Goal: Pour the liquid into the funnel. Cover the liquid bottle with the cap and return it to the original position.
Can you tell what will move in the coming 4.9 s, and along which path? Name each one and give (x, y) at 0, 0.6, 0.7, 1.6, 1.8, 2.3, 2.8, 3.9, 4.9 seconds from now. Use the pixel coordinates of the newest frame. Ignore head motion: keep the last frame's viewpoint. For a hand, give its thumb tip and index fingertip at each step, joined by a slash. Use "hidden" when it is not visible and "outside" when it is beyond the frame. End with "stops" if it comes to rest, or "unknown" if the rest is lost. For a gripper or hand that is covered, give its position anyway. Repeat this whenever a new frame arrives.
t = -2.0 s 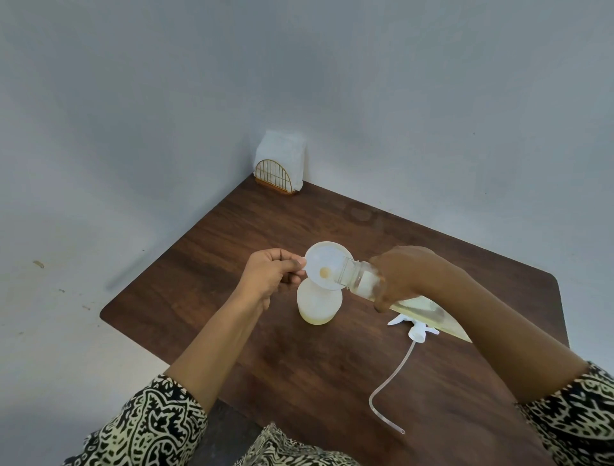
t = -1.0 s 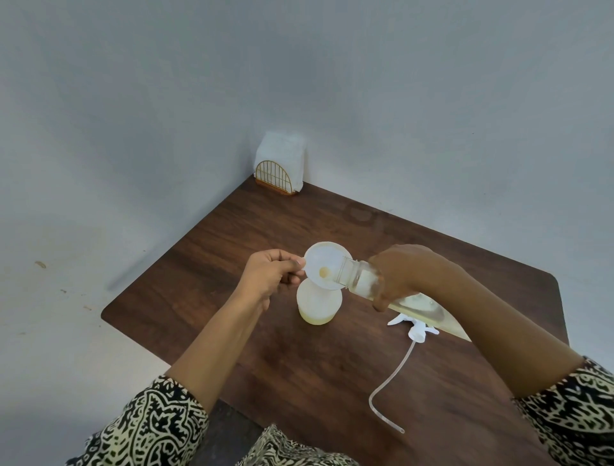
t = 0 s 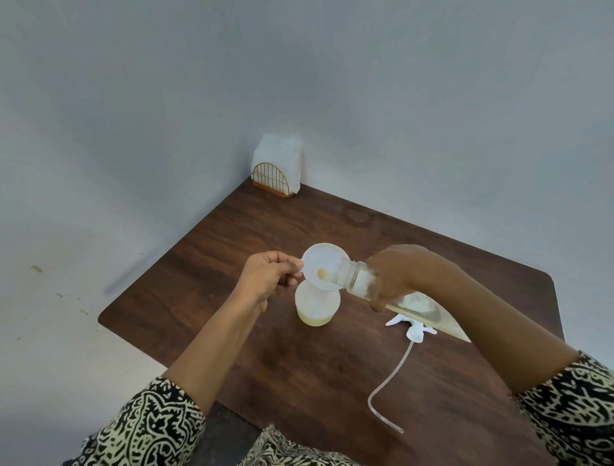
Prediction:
clear tall bottle: (410, 302) (409, 301) (409, 301) (410, 301) (409, 301) (408, 303) (401, 312) (386, 192) (164, 186)
left hand: (299, 266)/(301, 266) (300, 265)/(300, 265) (299, 266)/(300, 266) (299, 266)/(301, 266) (299, 267)/(301, 267) (300, 267)/(300, 268) (297, 269)/(298, 268) (301, 264)/(298, 265) (192, 197)/(166, 169)
right hand: (369, 308)/(374, 285) (368, 308)/(372, 285) (368, 308)/(372, 285) (369, 307)/(375, 286) (368, 307)/(375, 287) (368, 308)/(375, 286) (363, 311)/(367, 285) (369, 181)/(377, 152) (122, 155)/(165, 143)

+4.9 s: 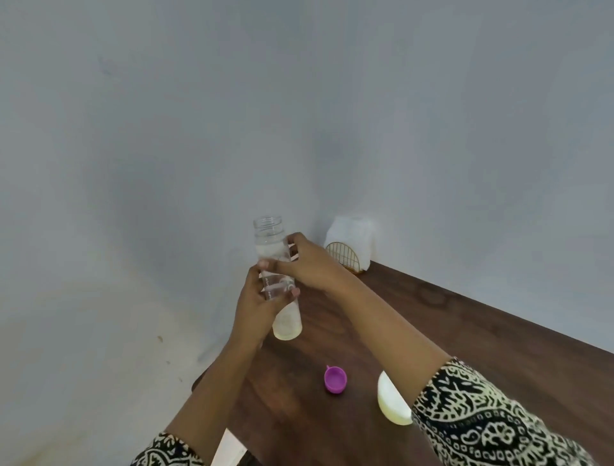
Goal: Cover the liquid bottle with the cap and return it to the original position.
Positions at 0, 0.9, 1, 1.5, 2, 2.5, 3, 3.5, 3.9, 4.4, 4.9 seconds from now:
clear tall bottle: (278, 280) (259, 304) (261, 302) (287, 255) (294, 253) (302, 250) (303, 250) (299, 242) (306, 242) (318, 248) (397, 262)
purple bottle cap: (335, 380) (330, 376) (318, 346) (293, 175) (310, 189) (318, 189) (309, 187) (298, 177) (308, 180) (324, 189) (403, 230)
left hand: (299, 289)/(278, 264) (278, 315)/(261, 287) (278, 314)/(263, 284) (298, 267)/(295, 235) (303, 258)/(306, 230) (319, 254)/(311, 224) (311, 257)/(313, 227) (311, 244)/(312, 217) (318, 238)/(308, 214) (334, 247)/(323, 221) (365, 336)/(345, 307)
right hand: (257, 259)/(280, 243) (316, 365)/(326, 354) (303, 327)/(314, 327) (284, 174)/(295, 167) (309, 196)/(292, 183) (304, 158)/(350, 200) (289, 181)/(316, 188) (288, 181)/(294, 176) (286, 179)/(318, 176) (308, 224)/(318, 210) (386, 259)/(398, 247)

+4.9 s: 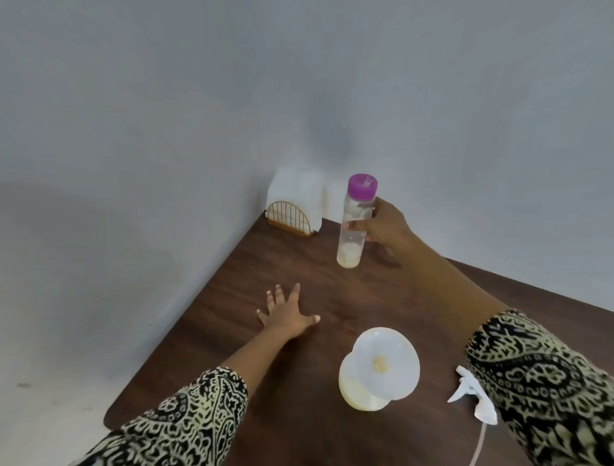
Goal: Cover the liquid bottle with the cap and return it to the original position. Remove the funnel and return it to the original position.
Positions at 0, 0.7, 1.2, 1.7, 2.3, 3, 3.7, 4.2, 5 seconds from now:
clear tall bottle: (355, 228) (345, 210) stops
purple bottle cap: (362, 186) (350, 181) stops
white plastic funnel: (385, 363) (385, 363) (385, 363) (385, 363) (391, 365) (384, 352) (390, 343) (391, 342) (397, 333)
left hand: (321, 315)/(295, 281) (326, 330)/(301, 283) (326, 330)/(300, 282) (337, 403)/(321, 326) (382, 389)/(367, 351) (379, 387)/(365, 353) (377, 388)/(361, 350) (376, 387)/(359, 350) (370, 391)/(362, 349)
right hand: (343, 226)/(355, 208) (336, 209)/(351, 196) (335, 209)/(357, 193) (349, 350)/(319, 350) (369, 337)/(363, 333) (406, 340)/(391, 323) (416, 337)/(399, 318) (416, 336)/(400, 316) (420, 322)/(408, 316)

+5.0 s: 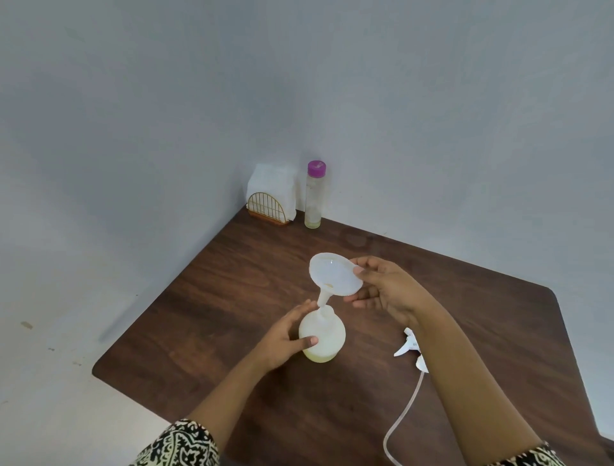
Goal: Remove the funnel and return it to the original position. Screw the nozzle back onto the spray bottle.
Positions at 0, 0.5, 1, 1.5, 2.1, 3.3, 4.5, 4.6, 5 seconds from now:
white plastic funnel: (334, 277) (361, 228) (354, 223) (352, 233) stops
white spray nozzle with tube: (413, 346) (413, 346) (413, 346) (413, 346) (413, 346) (430, 321) (419, 227) (413, 228) (352, 273)
left hand: (321, 337)/(318, 306) (300, 303)/(296, 283) (301, 302)/(297, 284) (300, 305)/(295, 288) (296, 303)/(298, 292) (390, 423)/(393, 425) (325, 312)/(328, 306) (326, 314)/(327, 303) (330, 326)/(327, 305)
right hand: (353, 269)/(345, 266) (381, 230)/(384, 232) (370, 237)/(366, 233) (370, 248)/(362, 245) (387, 276)/(383, 278) (423, 329)/(424, 340) (406, 232)/(404, 220) (400, 236)/(396, 225) (353, 286)/(346, 271)

